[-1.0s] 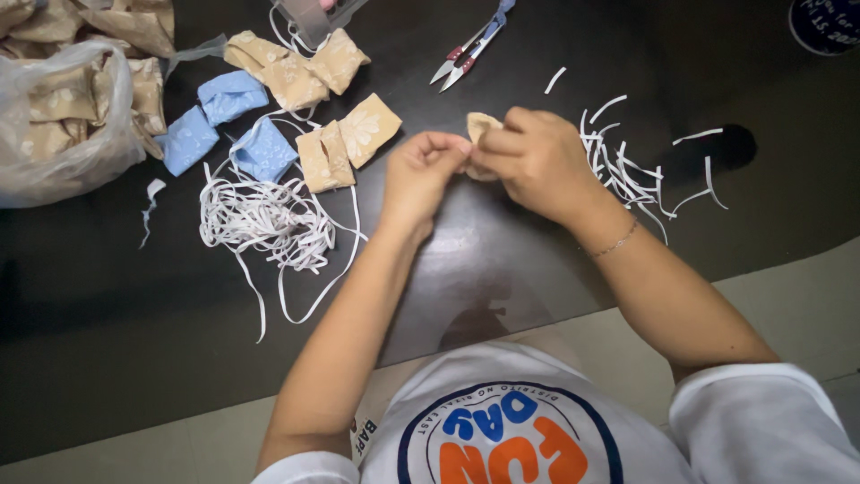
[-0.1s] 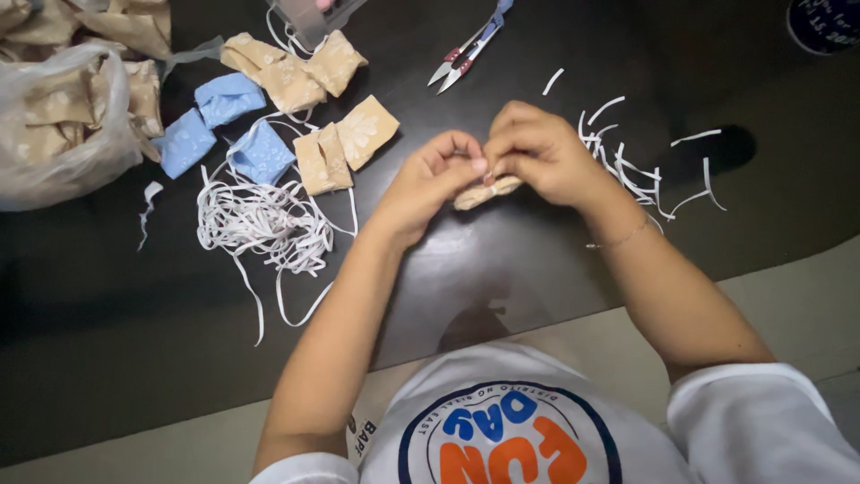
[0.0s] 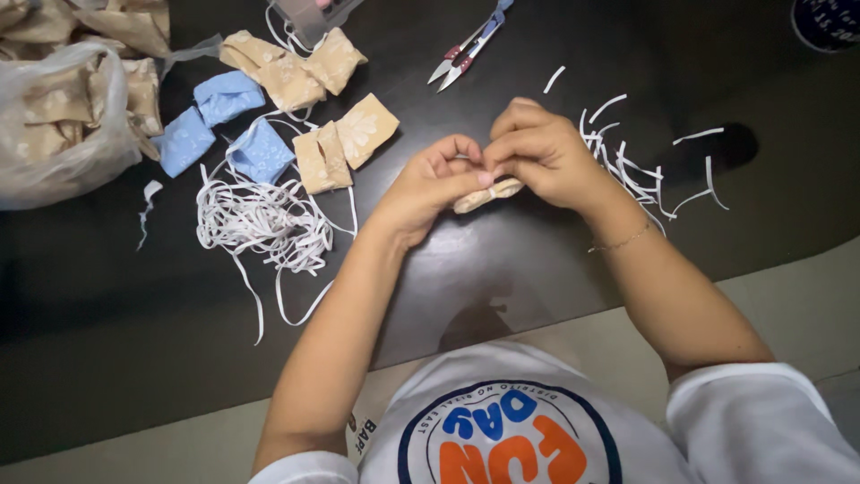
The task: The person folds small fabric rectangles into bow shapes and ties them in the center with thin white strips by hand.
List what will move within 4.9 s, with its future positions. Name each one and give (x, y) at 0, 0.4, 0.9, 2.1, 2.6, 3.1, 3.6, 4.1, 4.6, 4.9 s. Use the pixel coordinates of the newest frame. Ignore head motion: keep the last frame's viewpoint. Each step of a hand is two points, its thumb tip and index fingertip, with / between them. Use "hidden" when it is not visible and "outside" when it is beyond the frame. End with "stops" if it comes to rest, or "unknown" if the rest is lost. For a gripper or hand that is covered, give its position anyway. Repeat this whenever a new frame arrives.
beige fabric bow: (488, 194) (486, 184) (483, 194) (473, 183) (473, 166) (480, 141) (478, 142) (475, 150) (477, 135) (477, 137)
thin white tie strip: hidden (487, 176) (484, 184) (478, 167) (474, 158) (481, 135) (480, 141) (475, 150) (472, 139) (471, 139)
left hand: (485, 178)/(478, 160) (485, 178)/(471, 162) (476, 189)/(459, 170) (471, 163)/(454, 166) (468, 152)/(451, 154) (478, 158)/(466, 134) (466, 152)/(445, 104) (464, 165)/(456, 152) (466, 143)/(456, 147) (470, 148)/(456, 151)
right hand: (496, 170)/(492, 166) (497, 172)/(493, 162) (494, 183)/(490, 171) (484, 172)/(490, 162) (485, 166)/(487, 158) (496, 141)/(504, 128) (495, 136)/(499, 134) (485, 142)/(502, 133) (494, 159)/(494, 151) (488, 146)/(488, 130)

